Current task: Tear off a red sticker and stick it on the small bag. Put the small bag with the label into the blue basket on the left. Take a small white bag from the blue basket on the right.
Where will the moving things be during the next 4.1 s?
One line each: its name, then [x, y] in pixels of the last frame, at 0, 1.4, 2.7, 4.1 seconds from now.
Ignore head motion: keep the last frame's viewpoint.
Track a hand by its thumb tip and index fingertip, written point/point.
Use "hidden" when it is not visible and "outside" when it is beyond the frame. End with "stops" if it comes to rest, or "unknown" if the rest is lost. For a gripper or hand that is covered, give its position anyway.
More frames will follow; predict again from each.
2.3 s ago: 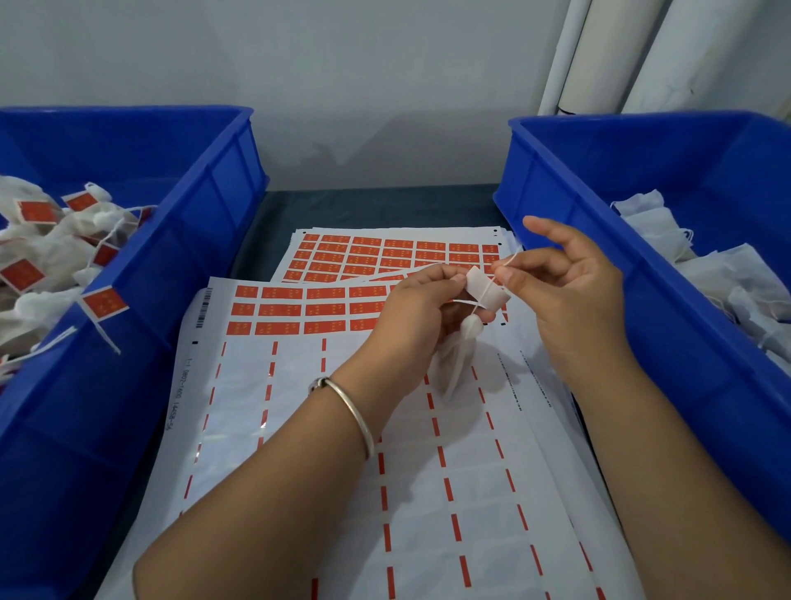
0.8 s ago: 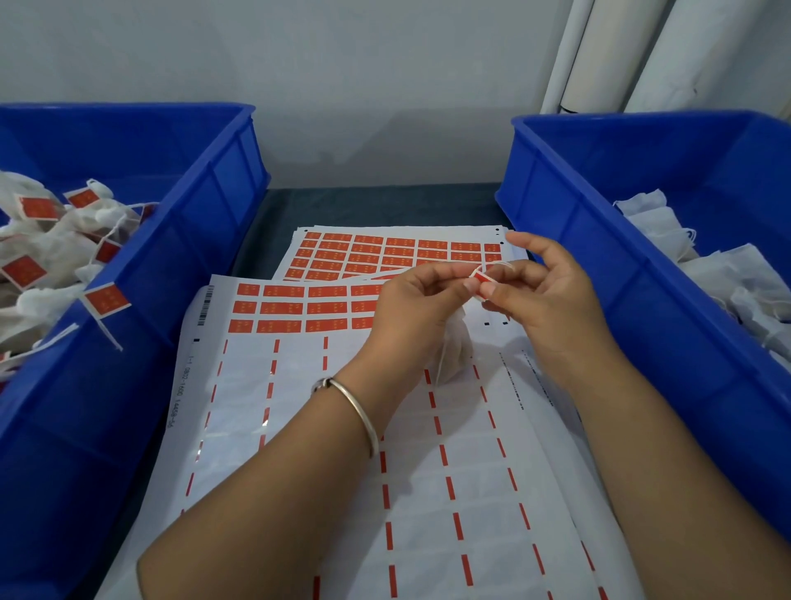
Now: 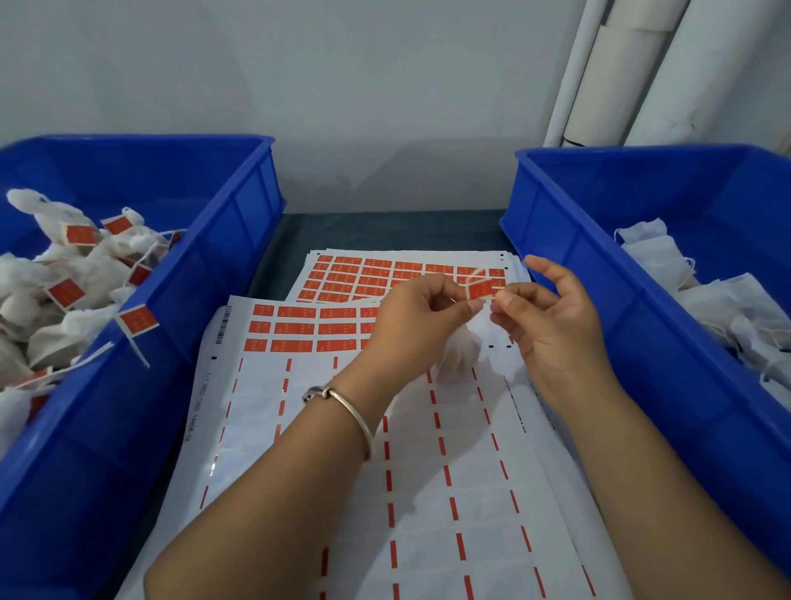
small white drawstring bag: hidden hidden [666, 274] [394, 356]
left hand: [484, 297]/[477, 305] [151, 178]/[154, 197] [462, 374]/[443, 342] [393, 324]/[388, 315]
right hand: [498, 288]/[526, 254] [454, 340]/[444, 331] [668, 272]/[673, 287] [426, 324]/[417, 332]

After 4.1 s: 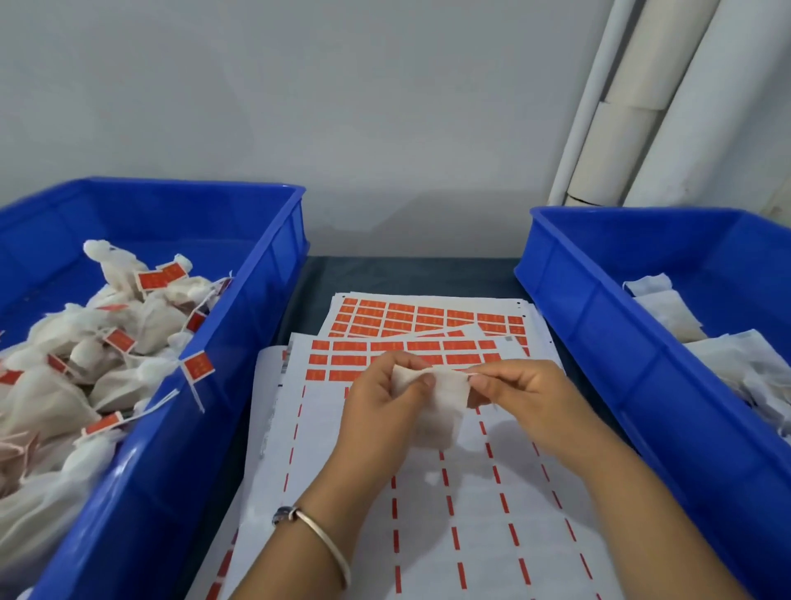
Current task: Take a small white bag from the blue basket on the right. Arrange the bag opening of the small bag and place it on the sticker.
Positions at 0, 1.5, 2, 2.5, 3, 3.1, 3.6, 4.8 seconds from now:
small white drawstring bag: [435, 406] [441, 403] [442, 428] [505, 397] [500, 391] [484, 403] [459, 430] [466, 404]
left hand: [432, 373]/[428, 365] [428, 358]/[442, 360] [394, 345]/[405, 340] [408, 368]/[405, 376] [450, 405]/[454, 402] [453, 401]/[453, 397] [448, 388]/[450, 390] [439, 385]/[449, 382]
right hand: [467, 376]/[458, 384] [439, 395]/[442, 362] [432, 408]/[424, 427] [504, 376]/[468, 351] [474, 376]/[466, 374] [463, 389]/[460, 392] [426, 434]/[434, 427] [439, 402]/[443, 364]

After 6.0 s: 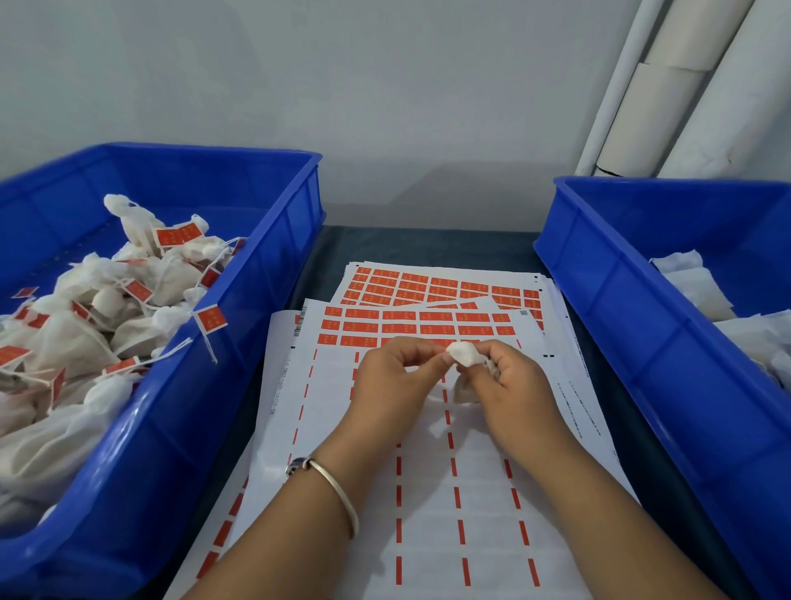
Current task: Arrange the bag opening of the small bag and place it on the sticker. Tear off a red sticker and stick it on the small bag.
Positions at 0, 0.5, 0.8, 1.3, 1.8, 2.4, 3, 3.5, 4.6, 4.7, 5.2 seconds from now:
small white drawstring bag: [470, 370] [464, 387] [476, 380] [478, 387] [479, 389] [473, 397] [458, 424] [477, 412] [503, 390] stops
left hand: [455, 346]/[456, 351] [452, 349]/[451, 342] [472, 361]/[469, 339] [439, 351]/[438, 360] [458, 361]/[445, 324] [425, 347]/[431, 343] [441, 343]/[439, 326] [449, 336]/[444, 316] [481, 356]/[462, 327] [479, 355]/[463, 328] [480, 340]/[470, 331]
right hand: [455, 348]/[450, 350] [456, 358]/[430, 357] [467, 349]/[441, 342] [460, 350]/[445, 344] [464, 351]/[447, 341] [449, 373]/[442, 350] [471, 354]/[437, 353] [481, 356]/[462, 345] [508, 332]/[494, 322] stops

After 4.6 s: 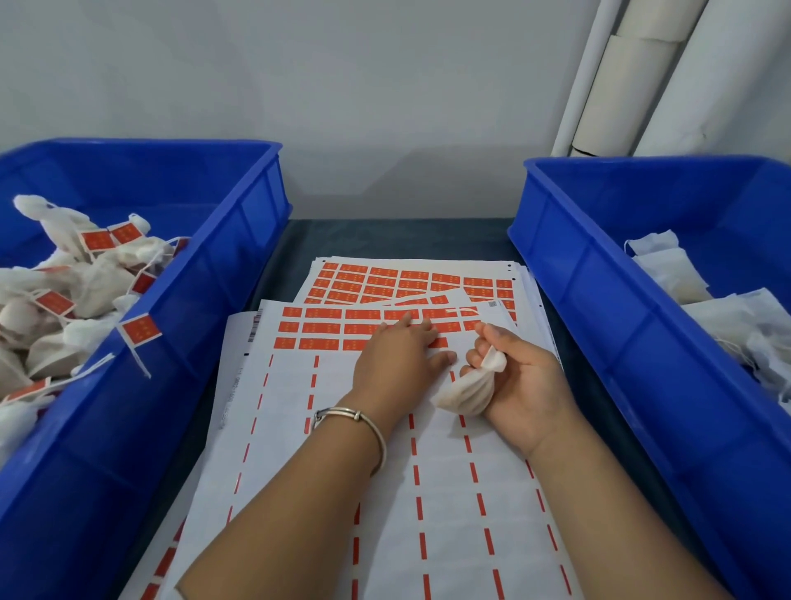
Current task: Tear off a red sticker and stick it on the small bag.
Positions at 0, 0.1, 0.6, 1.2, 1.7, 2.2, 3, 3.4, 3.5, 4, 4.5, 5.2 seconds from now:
small white drawstring bag: [471, 387] [469, 388] [469, 388] [468, 386] [469, 386] [468, 387] [464, 386] [457, 381] [456, 381] [450, 381] [459, 377] [461, 376]
red sticker label: hidden hidden hidden hidden hidden hidden hidden hidden hidden [425, 284] [490, 313] [498, 319]
left hand: [452, 351]/[434, 321] [451, 349]/[435, 322] [450, 335]/[441, 324] [445, 328]/[430, 346] [451, 338]/[443, 328] [448, 330]/[434, 353] [447, 330]/[437, 325] [407, 306]/[413, 314] [397, 299]/[408, 307] [410, 277]/[424, 285] [472, 305]/[486, 314] [476, 303]/[488, 315]
right hand: [474, 326]/[460, 317] [474, 326]/[459, 316] [475, 324]/[458, 311] [475, 323]/[460, 307] [476, 324]/[461, 310] [476, 322]/[461, 307] [476, 326]/[462, 311] [468, 324]/[459, 316] [467, 322]/[462, 316] [480, 308]/[475, 314] [508, 293]/[501, 302] [517, 292]/[516, 297]

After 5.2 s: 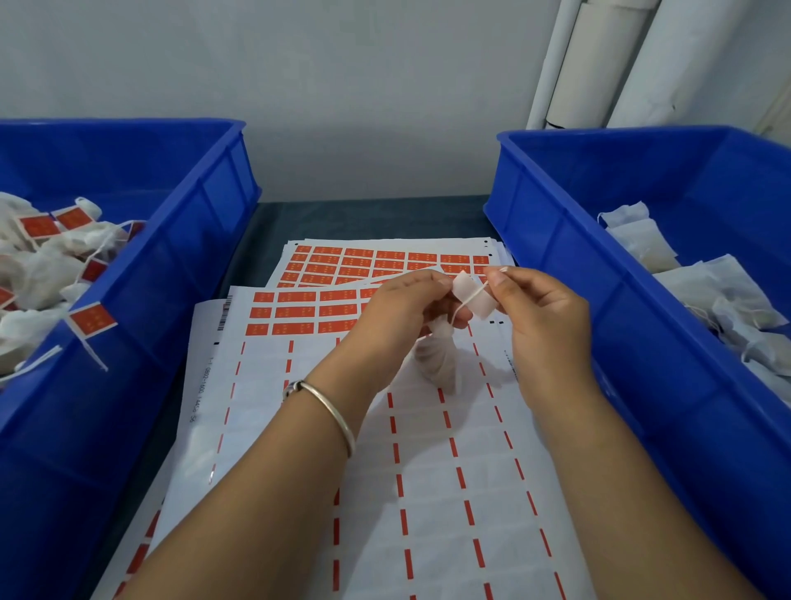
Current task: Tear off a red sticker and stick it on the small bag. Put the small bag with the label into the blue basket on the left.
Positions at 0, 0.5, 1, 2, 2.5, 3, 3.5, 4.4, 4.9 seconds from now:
small white drawstring bag: [438, 354] [444, 353] [443, 361] [435, 355] [409, 320] [125, 91] [123, 242] hidden hidden
red sticker label: [473, 294] [485, 299] [476, 298] [473, 282] [414, 251] outside [145, 206] hidden hidden
left hand: [451, 279]/[464, 290] [478, 303]/[481, 294] [489, 311]/[479, 301] [472, 283]/[471, 286] [409, 241]/[408, 247] outside [126, 198]/[119, 220] [448, 417]/[426, 357] [449, 414]/[425, 355]
right hand: [491, 265]/[490, 271] [498, 264]/[495, 266] [493, 265]/[489, 269] [468, 282]/[502, 245] [445, 302]/[467, 267] [419, 328]/[420, 307] [417, 345]/[406, 329] outside/[787, 329] outside

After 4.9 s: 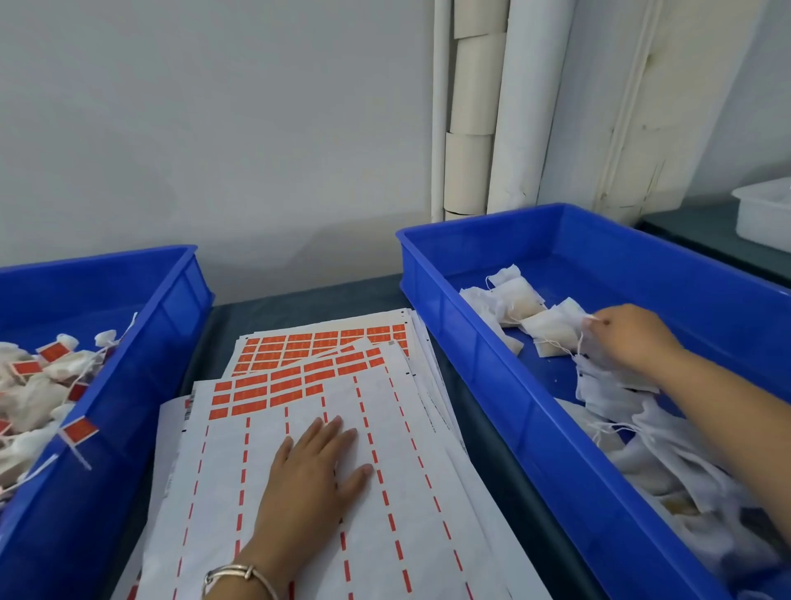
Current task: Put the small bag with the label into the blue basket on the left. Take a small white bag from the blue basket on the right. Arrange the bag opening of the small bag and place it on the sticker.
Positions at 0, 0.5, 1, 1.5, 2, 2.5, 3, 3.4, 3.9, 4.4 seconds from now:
small white drawstring bag: [606, 354] [421, 311] [316, 413] [294, 436] [315, 460] [353, 398] [323, 449] [314, 452] [316, 436] [316, 431]
left hand: [372, 457]/[354, 414] [336, 388]/[329, 356] [271, 406]/[282, 403] [258, 415]/[264, 400] [222, 402]/[215, 384] [303, 435]/[303, 431] [293, 431]/[306, 425] [295, 419]/[303, 425] [296, 419]/[307, 420] [295, 414]/[304, 414]
right hand: [595, 325]/[605, 348] [416, 261]/[401, 278] [327, 377]/[312, 386] [284, 409]/[284, 407] [294, 472]/[300, 478] [328, 385]/[321, 378] [304, 442]/[298, 457] [291, 461]/[286, 454] [294, 439]/[282, 418] [305, 424]/[297, 412]

